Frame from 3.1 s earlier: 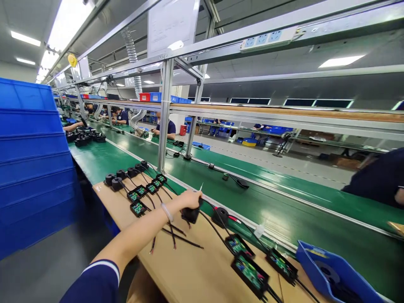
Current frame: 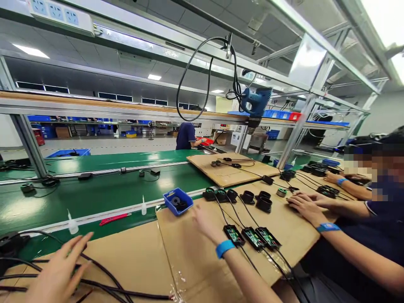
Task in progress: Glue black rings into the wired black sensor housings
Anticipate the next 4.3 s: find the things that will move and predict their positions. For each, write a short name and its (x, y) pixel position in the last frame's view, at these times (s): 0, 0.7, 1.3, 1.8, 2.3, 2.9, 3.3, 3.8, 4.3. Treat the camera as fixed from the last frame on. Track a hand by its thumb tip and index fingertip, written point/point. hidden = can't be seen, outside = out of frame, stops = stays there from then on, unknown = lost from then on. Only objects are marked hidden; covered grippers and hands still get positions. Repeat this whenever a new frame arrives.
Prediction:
wired black sensor housing: (210, 194) (210, 196) (119, 245) (120, 260) (117, 262) (129, 258) stops
white glue bottle: (144, 208) (144, 208) (144, 208) (144, 208) (144, 209) (161, 231) (165, 230) (162, 235) (160, 244)
left hand: (94, 257)/(103, 233) (159, 277)/(165, 250) (125, 238)/(122, 236) (125, 249)/(125, 246) (127, 245)/(128, 250) (131, 269)/(135, 245) (127, 267)/(135, 244) (125, 266)/(135, 245) (124, 265)/(137, 245)
right hand: (190, 218)/(188, 210) (207, 195)/(211, 190) (173, 282)/(166, 252) (192, 248)/(186, 233) (138, 205)/(140, 204) (158, 229)/(159, 227) (162, 225)/(161, 230) (158, 231)/(159, 236) (154, 246)/(154, 242)

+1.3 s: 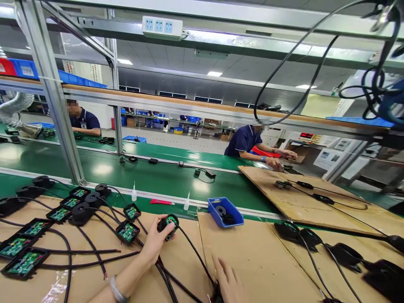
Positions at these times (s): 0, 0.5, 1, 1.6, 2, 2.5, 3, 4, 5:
wired black sensor housing: (168, 226) (164, 238) (164, 239) (173, 241) stops
white glue bottle: (187, 204) (187, 204) (187, 203) (204, 229) (209, 231) (205, 234) (202, 240) (197, 238) (197, 237)
left hand: (174, 222)/(169, 218) (172, 232)/(170, 228) (174, 229)/(172, 233) (173, 251)/(179, 232) (170, 247)/(178, 232) (168, 246)/(179, 232) (167, 244)/(180, 233) (165, 244)/(181, 235) (169, 240)/(182, 235)
right hand: (207, 289)/(205, 255) (235, 269)/(229, 248) (183, 196)/(184, 196) (205, 229)/(204, 228) (210, 228)/(206, 231) (204, 231)/(203, 236) (198, 244)/(198, 240) (195, 242)/(195, 239) (196, 241)/(194, 238)

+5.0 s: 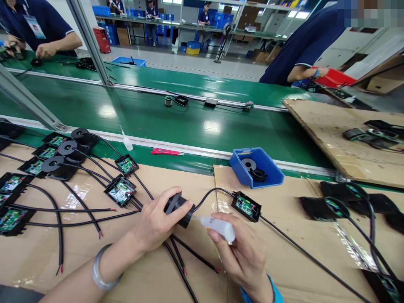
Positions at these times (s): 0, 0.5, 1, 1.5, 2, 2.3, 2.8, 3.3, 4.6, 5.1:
wired black sensor housing: (181, 210) (180, 209) (180, 209) (180, 208) (183, 214) (190, 222) (189, 223) (190, 223) (182, 212) (181, 215)
white glue bottle: (218, 226) (218, 230) (220, 227) (224, 227) (246, 223) (225, 236) (221, 235) (224, 236) (201, 155) (201, 154)
left hand: (171, 207)/(190, 203) (171, 207)/(189, 202) (168, 209)/(189, 202) (169, 209)/(188, 201) (195, 228)/(192, 204) (203, 247)/(196, 212) (201, 250)/(196, 212) (202, 251)/(196, 212) (188, 225)/(190, 202) (188, 224)/(193, 204)
right hand: (214, 228)/(211, 220) (214, 230)/(211, 224) (215, 229)/(213, 222) (216, 227)/(213, 219) (241, 226)/(235, 214) (219, 240)/(217, 225) (214, 236)/(212, 223) (218, 240)/(213, 227) (196, 155)/(200, 151) (200, 202)/(205, 208)

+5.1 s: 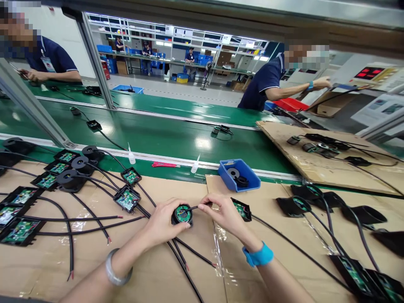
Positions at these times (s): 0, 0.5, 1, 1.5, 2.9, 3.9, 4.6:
black ring: (234, 173) (234, 173) (236, 170) (194, 199) (191, 210) (189, 206) (187, 212)
left hand: (188, 224)/(192, 206) (186, 221)/(189, 204) (178, 213)/(184, 198) (187, 213)/(198, 201) (190, 219)/(194, 217) (189, 221)/(190, 219) (186, 220)/(191, 219)
right hand: (197, 204)/(201, 209) (215, 189)/(215, 194) (233, 164)/(234, 165) (195, 206)/(197, 196) (205, 216)/(202, 222) (203, 223)/(194, 223) (206, 225)/(202, 224)

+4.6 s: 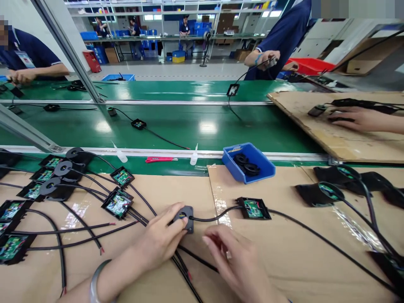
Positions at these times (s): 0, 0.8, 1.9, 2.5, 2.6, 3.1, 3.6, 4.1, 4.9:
wired black sensor housing: (184, 221) (184, 221) (183, 215) (181, 215) (182, 214) (185, 206) (184, 204) (184, 214) (159, 178)
black ring: (182, 217) (184, 213) (183, 211) (182, 211) (183, 211) (184, 202) (185, 200) (182, 211) (166, 186)
left hand: (182, 226)/(188, 224) (185, 212)/(190, 198) (188, 205)/(189, 200) (169, 181)/(177, 185) (164, 182)/(170, 182) (183, 227)/(192, 213) (184, 216)/(193, 207) (182, 216)/(190, 213) (160, 181)/(163, 172)
right hand: (205, 232)/(200, 232) (191, 220)/(182, 203) (188, 218)/(181, 209) (191, 227)/(184, 219) (191, 227)/(184, 220) (197, 226)/(185, 222) (200, 218)/(191, 219) (288, 223)/(280, 216) (290, 189)/(283, 185)

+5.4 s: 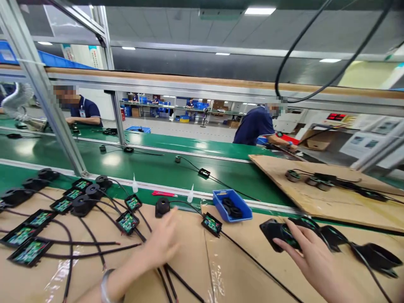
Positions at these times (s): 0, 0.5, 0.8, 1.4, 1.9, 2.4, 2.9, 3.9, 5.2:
wired black sensor housing: (279, 236) (178, 237) (171, 236) (165, 241) (170, 238) stops
white glue bottle: (190, 196) (190, 196) (190, 196) (191, 196) (202, 212) (211, 241) (200, 241) (194, 240) (193, 241)
left hand: (177, 243)/(184, 213) (185, 250)/(183, 227) (175, 249)/(177, 226) (171, 226)/(171, 232) (176, 255)/(177, 229) (170, 254)/(182, 235) (169, 251)/(182, 237) stops
right hand: (275, 237)/(278, 221) (203, 267)/(197, 245) (206, 238)/(206, 241) (188, 196)/(191, 195) (208, 211)/(206, 211) (214, 237)/(210, 239) (197, 242)/(199, 241) (191, 244)/(193, 240) (191, 245)/(190, 239)

